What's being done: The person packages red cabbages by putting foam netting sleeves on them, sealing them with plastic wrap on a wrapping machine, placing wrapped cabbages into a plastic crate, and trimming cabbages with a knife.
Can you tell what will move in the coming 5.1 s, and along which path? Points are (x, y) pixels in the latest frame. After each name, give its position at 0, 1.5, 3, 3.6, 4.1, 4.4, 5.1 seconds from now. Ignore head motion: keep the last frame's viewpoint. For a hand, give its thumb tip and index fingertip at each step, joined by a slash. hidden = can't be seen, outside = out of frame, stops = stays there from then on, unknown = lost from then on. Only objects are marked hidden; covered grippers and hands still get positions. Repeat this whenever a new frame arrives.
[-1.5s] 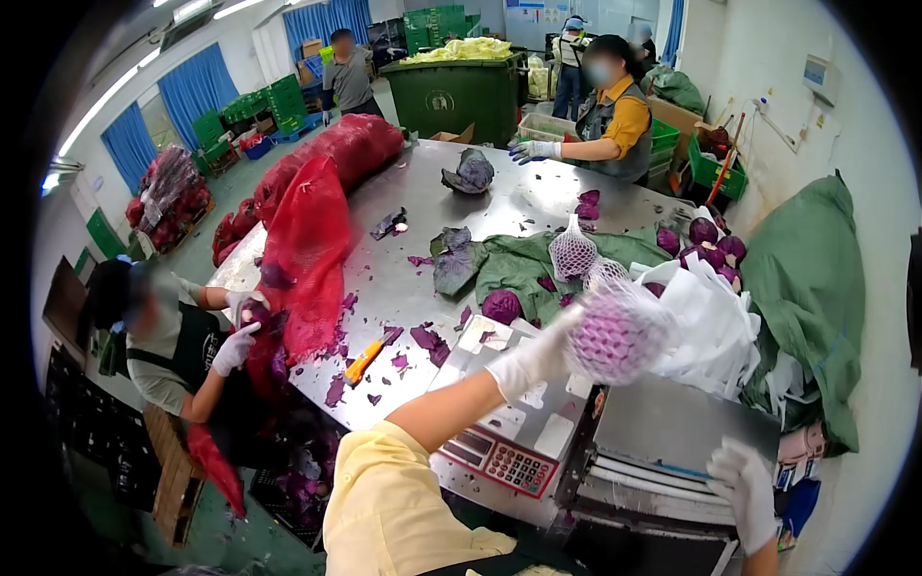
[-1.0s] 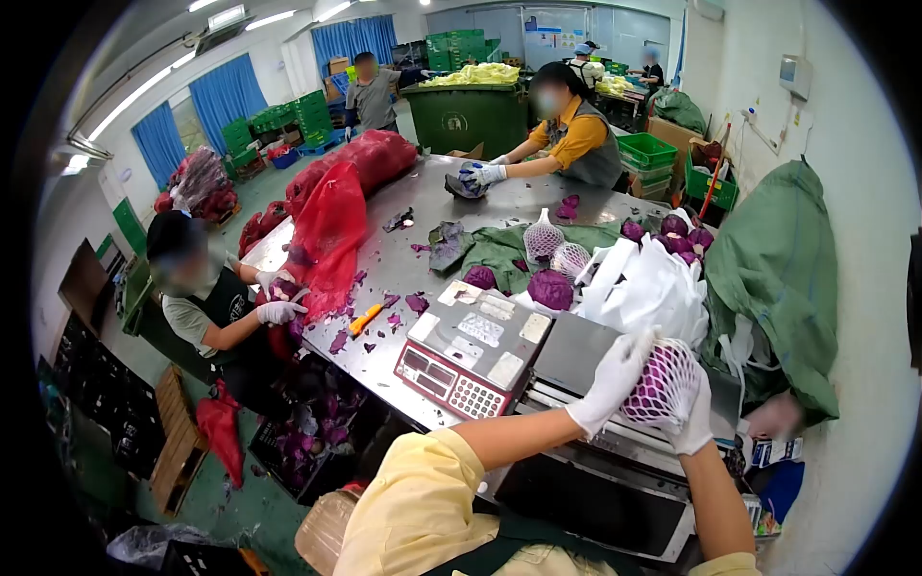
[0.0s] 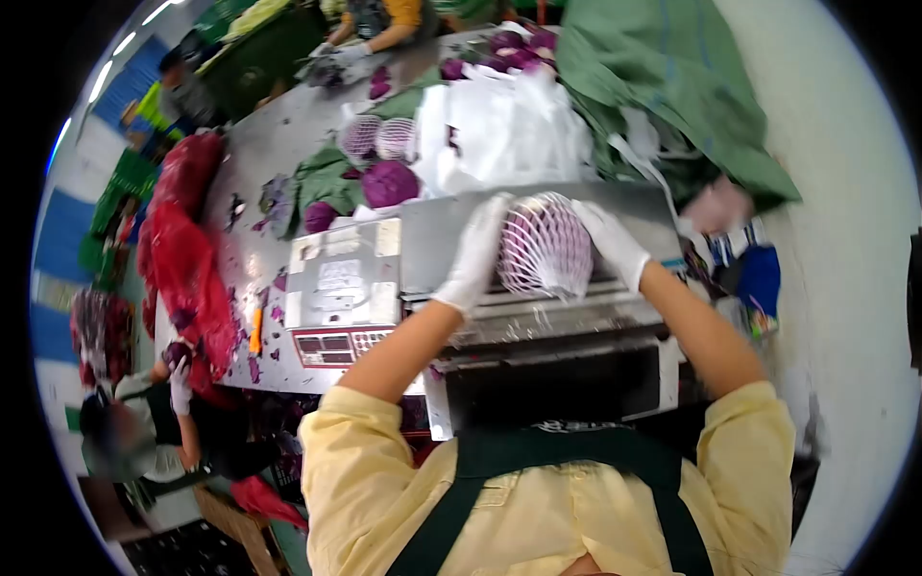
red cabbage in white foam net: (545, 248) (564, 265) (586, 465) (521, 505) (568, 452) (698, 532) outside
sheet of clear plastic wrap: hidden (566, 268) (574, 469) (522, 499) (568, 452) (698, 532) outside
left hand: (499, 205)/(509, 201) (524, 264)/(530, 240) (511, 509)/(521, 522) (472, 533)/(495, 488) (628, 431)/(638, 403) (720, 498)/(732, 479) (752, 549)/(768, 562)
right hand: (578, 206)/(564, 205) (593, 316)/(563, 264) (643, 459)/(639, 468) (503, 484)/(480, 479) (666, 468)/(640, 460) outside/(759, 560) outside

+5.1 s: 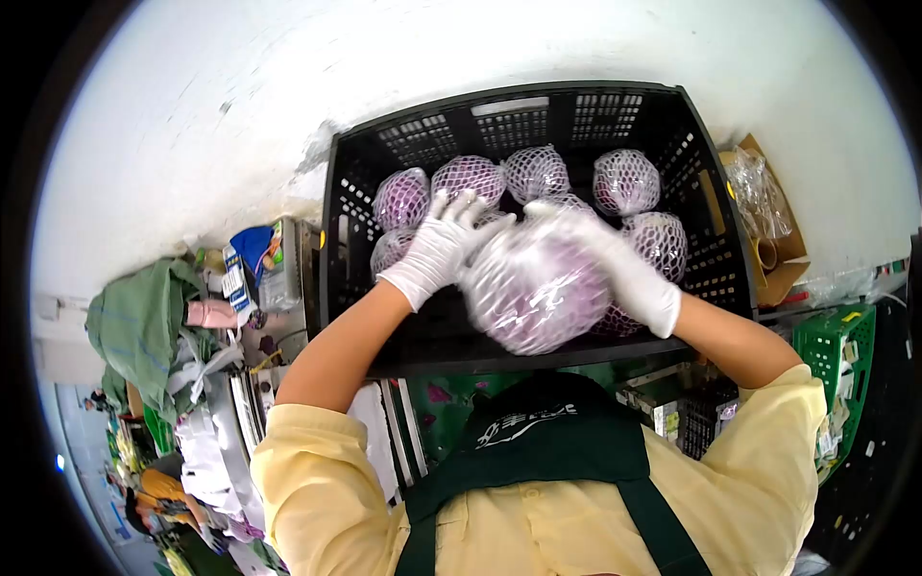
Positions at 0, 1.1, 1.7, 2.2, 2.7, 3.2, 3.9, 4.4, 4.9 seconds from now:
red cabbage in white foam net: (536, 285) (651, 338) (784, 500) (802, 491) (785, 484) hidden hidden hidden hidden
black plastic crate of wrapped cabbages: (533, 228) (636, 262) (793, 451) (809, 463) (776, 455) stops
black collapsible plastic crate: hidden hidden (616, 223) (616, 223) (564, 285) (513, 256) (495, 238) (480, 257) (468, 285)
sheet of clear plastic wrap: (536, 285) (651, 338) (784, 500) (802, 491) (785, 484) hidden hidden hidden hidden
left hand: (482, 267)/(506, 215) (474, 151)/(485, 158) (865, 381)/(857, 362) (859, 396)/(855, 380) (671, 297)/(669, 282) (529, 258)/(515, 237) (465, 116)/(457, 119) (487, 367)/(483, 346) (413, 346)/(400, 328)
right hand: (565, 236)/(535, 216) (823, 290)/(815, 292) (820, 536)/(815, 537) (794, 552)/(790, 550) (818, 542)/(826, 539) (649, 354)/(647, 353) (512, 259)/(518, 239) (528, 352)/(534, 346) (569, 311)/(580, 296)

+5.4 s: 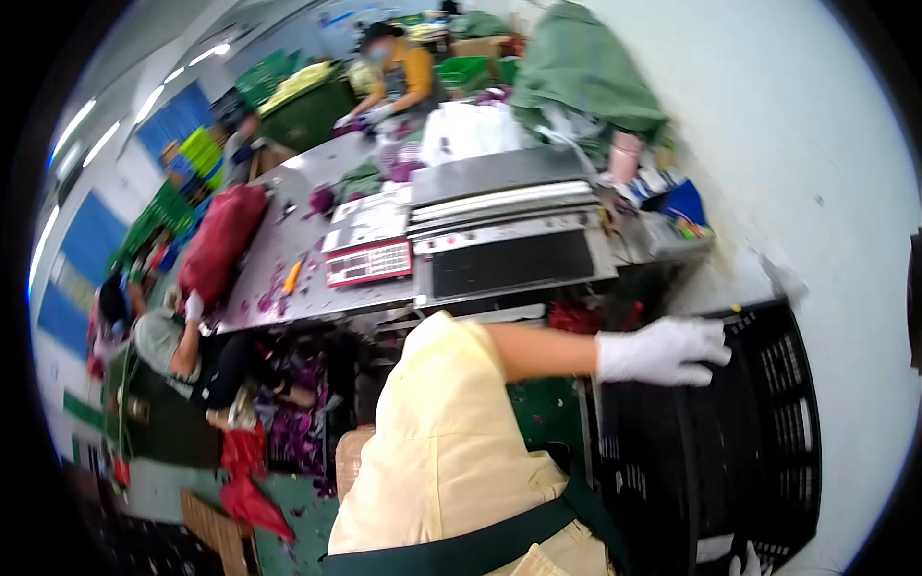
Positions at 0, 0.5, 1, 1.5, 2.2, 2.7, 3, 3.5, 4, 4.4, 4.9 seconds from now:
trimmed red cabbage: (321, 199) (321, 199) (321, 199) (321, 199) (321, 199) (321, 199) (321, 199) (321, 199) (334, 201) (344, 210) (320, 210)
left hand: (698, 383)/(720, 362) (488, 320)/(503, 314) (430, 239)/(442, 235) (422, 227)/(428, 223) (390, 206)/(398, 203) (392, 205)/(401, 201) (391, 211)/(398, 207) (390, 213)/(399, 210) (343, 200)/(333, 187) (344, 209)/(338, 190) (319, 194)/(308, 199)
right hand: (741, 549)/(753, 535) (654, 391)/(661, 371) (516, 206)/(515, 201) (500, 136)/(495, 133) (477, 135)/(475, 134) (486, 137)/(485, 138) (486, 139)/(480, 139) (484, 146)/(477, 144) (466, 152)/(462, 151) (440, 156)/(439, 155) (431, 166)/(426, 162)

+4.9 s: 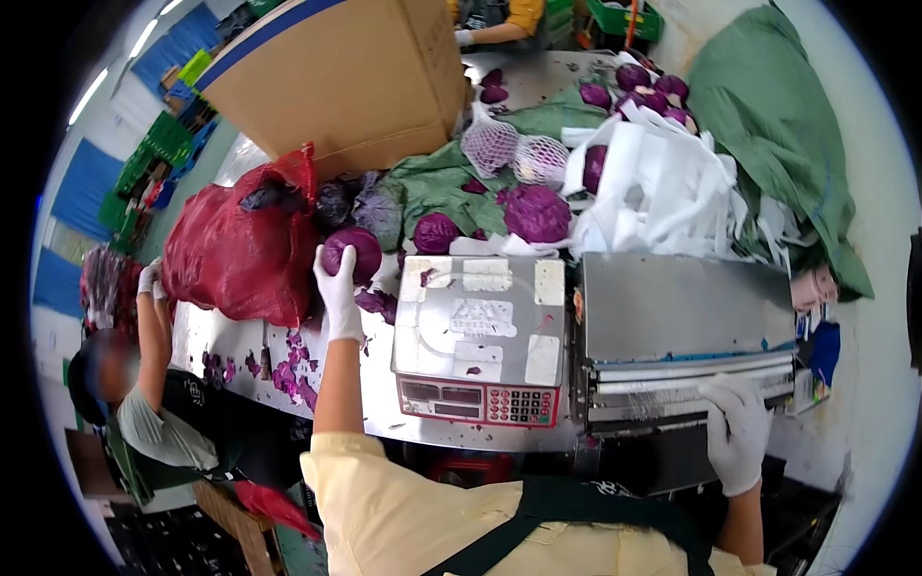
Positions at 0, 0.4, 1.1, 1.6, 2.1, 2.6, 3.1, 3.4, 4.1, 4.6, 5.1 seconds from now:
trimmed red cabbage: (351, 255) (486, 317) (484, 350) (484, 350) (484, 350) (484, 350) (474, 344) (495, 456) (751, 525) (758, 340) (749, 322)
white foam net sleeve: hidden hidden (711, 322) (712, 526) (699, 568) (529, 459) (468, 331) (493, 442) (746, 512) (754, 342) (749, 324)
left hand: (353, 251)/(327, 246) (505, 329)/(450, 294) (520, 461)/(488, 441) (682, 530)/(673, 514) (645, 571)/(650, 563) (472, 480)/(487, 465) (436, 365)/(426, 359) (437, 424)/(474, 405) (730, 515)/(730, 484) (764, 320)/(763, 311) (760, 281)/(740, 287)
right hand: (715, 409)/(710, 390) (724, 344)/(718, 334) (712, 396)/(704, 364) (703, 527)/(689, 522) (656, 557)/(651, 546) (541, 475)/(526, 461) (491, 298)/(496, 313) (517, 409)/(505, 412) (803, 487)/(768, 504) (775, 306)/(753, 301) (779, 282)/(761, 284)

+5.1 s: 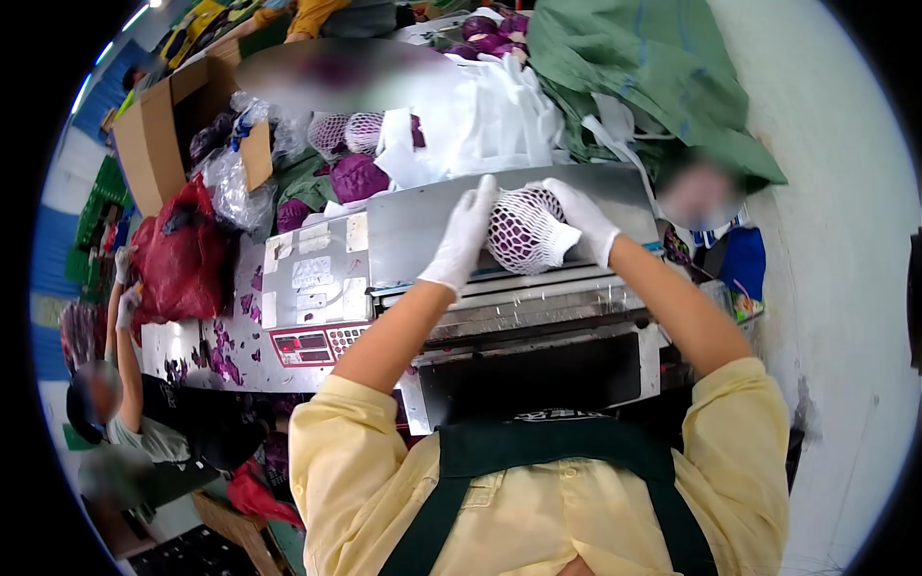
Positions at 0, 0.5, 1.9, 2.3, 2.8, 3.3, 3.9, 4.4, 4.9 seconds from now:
trimmed red cabbage: (524, 230) (536, 224) (571, 381) (572, 431) (583, 463) (448, 539) (800, 484) hidden hidden
white foam net sleeve: (530, 233) (540, 225) (571, 381) (572, 431) (583, 462) (448, 538) (800, 483) hidden hidden
sheet of clear plastic wrap: hidden (546, 309) (576, 367) (567, 434) (581, 468) (440, 548) (799, 482) hidden hidden
left hand: (490, 182)/(496, 197) (449, 319)/(483, 291) (522, 416)/(517, 386) (469, 432)/(483, 438) (556, 491)/(555, 477) (426, 525)/(430, 516) (642, 378)/(646, 373) (556, 422)/(564, 418) (310, 179)/(306, 179)
right hand: (546, 178)/(533, 188) (634, 284)/(619, 279) (629, 384)/(610, 378) (646, 400)/(644, 419) (561, 454)/(555, 453) (431, 527)/(423, 499) (817, 482)/(814, 464) (776, 460)/(764, 457) (795, 364)/(805, 350)

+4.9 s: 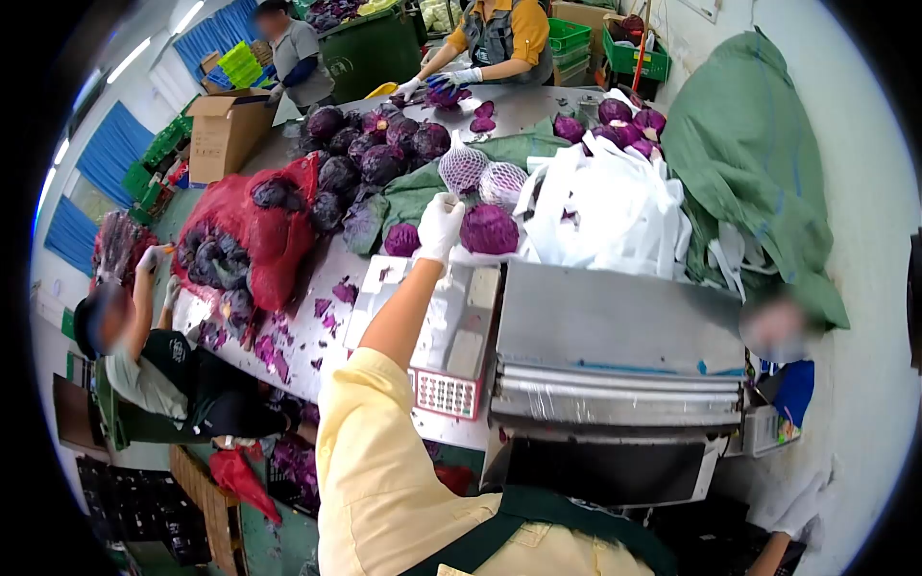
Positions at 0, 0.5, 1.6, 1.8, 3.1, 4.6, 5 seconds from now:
red cabbage in white foam net: (503, 186) (504, 183) (593, 265) (633, 313) (684, 327) (650, 476) (649, 504)
sheet of clear plastic wrap: hidden hidden hidden hidden (665, 401) (656, 466) (657, 502)
left hand: (463, 204)/(455, 202) (491, 171)/(489, 190) (565, 204)/(581, 211) (623, 255)/(634, 263) (578, 393)/(612, 382) (613, 503)/(613, 481) (569, 489)/(573, 501)
right hand: (825, 477)/(833, 466) (522, 162)/(517, 155) (605, 208)/(585, 210) (659, 266)/(640, 269) (734, 395)/(725, 382) (703, 487)/(686, 483) (722, 487)/(721, 504)

